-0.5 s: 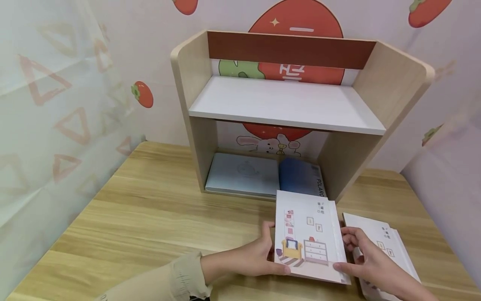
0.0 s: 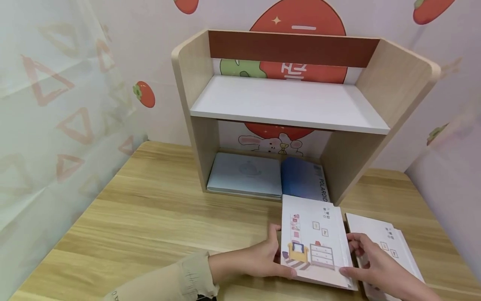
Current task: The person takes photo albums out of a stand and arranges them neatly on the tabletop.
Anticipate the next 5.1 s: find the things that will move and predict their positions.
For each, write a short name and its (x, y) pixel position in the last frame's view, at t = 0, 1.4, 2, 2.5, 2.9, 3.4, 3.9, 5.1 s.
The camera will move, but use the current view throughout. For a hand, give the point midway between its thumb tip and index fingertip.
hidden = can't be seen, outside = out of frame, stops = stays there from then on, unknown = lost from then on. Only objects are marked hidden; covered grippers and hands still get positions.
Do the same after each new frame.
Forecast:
white illustrated photo album: (313, 241) (315, 248) (318, 253) (321, 256) stops
left hand: (293, 251) (295, 257) (294, 260) (298, 268) (293, 257) (280, 209) (280, 194) (289, 187)
right hand: (346, 254) (342, 263) (339, 262) (345, 265) (346, 259) (345, 228) (342, 211) (328, 204)

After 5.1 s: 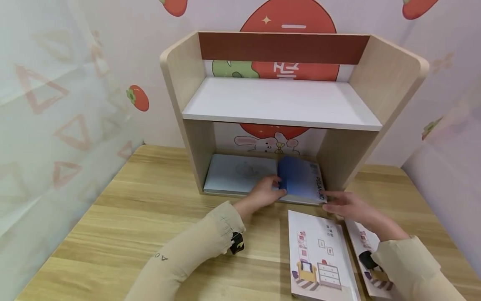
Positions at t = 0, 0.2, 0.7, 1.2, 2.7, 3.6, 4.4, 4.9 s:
blue Polaroid photo album: (301, 180) (300, 179) (300, 181) (300, 181) (301, 182) (301, 181) (296, 187) (289, 195)
left hand: (285, 186) (286, 187) (288, 191) (286, 188) (284, 189) (281, 188) (273, 196) (264, 205)
right hand: (324, 202) (325, 205) (325, 206) (323, 203) (327, 199) (326, 195) (319, 203) (312, 214)

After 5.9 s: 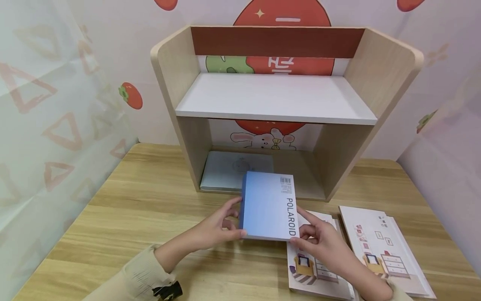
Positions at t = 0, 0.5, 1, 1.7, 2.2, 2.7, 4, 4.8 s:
blue Polaroid photo album: (269, 206) (262, 210) (259, 216) (256, 225) (257, 232) (258, 235) (259, 247) (259, 248)
left hand: (245, 215) (238, 221) (234, 226) (230, 233) (232, 238) (233, 241) (237, 252) (236, 251)
right hand: (293, 224) (286, 229) (282, 233) (279, 243) (281, 247) (283, 253) (284, 262) (283, 259)

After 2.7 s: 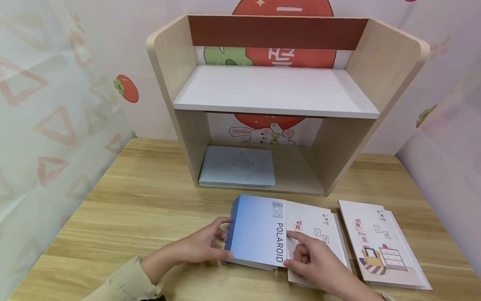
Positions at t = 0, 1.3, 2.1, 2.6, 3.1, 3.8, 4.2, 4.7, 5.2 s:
blue Polaroid photo album: (257, 231) (259, 242) stops
left hand: (233, 237) (237, 248) (236, 247) (221, 223) (207, 189) (211, 179) (214, 179) (209, 180) (206, 180)
right hand: (283, 249) (284, 258) (283, 254) (287, 230) (295, 200) (285, 182) (279, 182) (275, 180) (280, 176)

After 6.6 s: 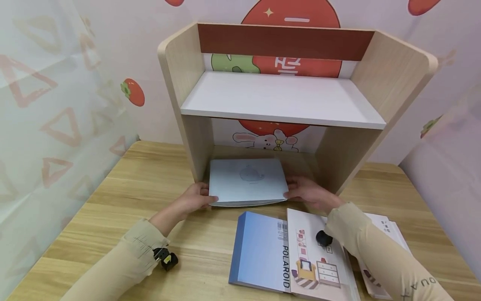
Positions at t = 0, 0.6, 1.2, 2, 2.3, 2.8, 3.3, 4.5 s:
pale blue whale photo album: (247, 181) (252, 181) (256, 180) (256, 184) (254, 188) (248, 198) (240, 202) (208, 217)
left hand: (212, 194) (215, 193) (217, 191) (214, 195) (211, 199) (202, 209) (193, 213) (158, 229)
right hand: (285, 187) (287, 182) (295, 180) (299, 186) (297, 191) (289, 205) (283, 212) (248, 230)

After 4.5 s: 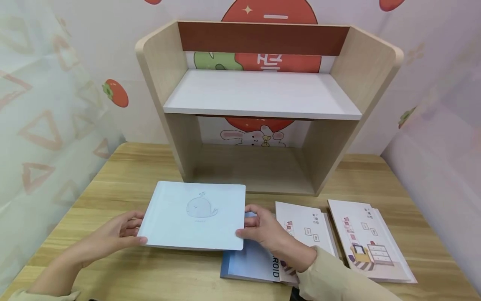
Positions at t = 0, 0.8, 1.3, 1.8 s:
pale blue whale photo album: (195, 215) (181, 228) (177, 230) hidden
left hand: (146, 229) (129, 240) (127, 243) unknown
right hand: (236, 225) (219, 237) (220, 237) unknown

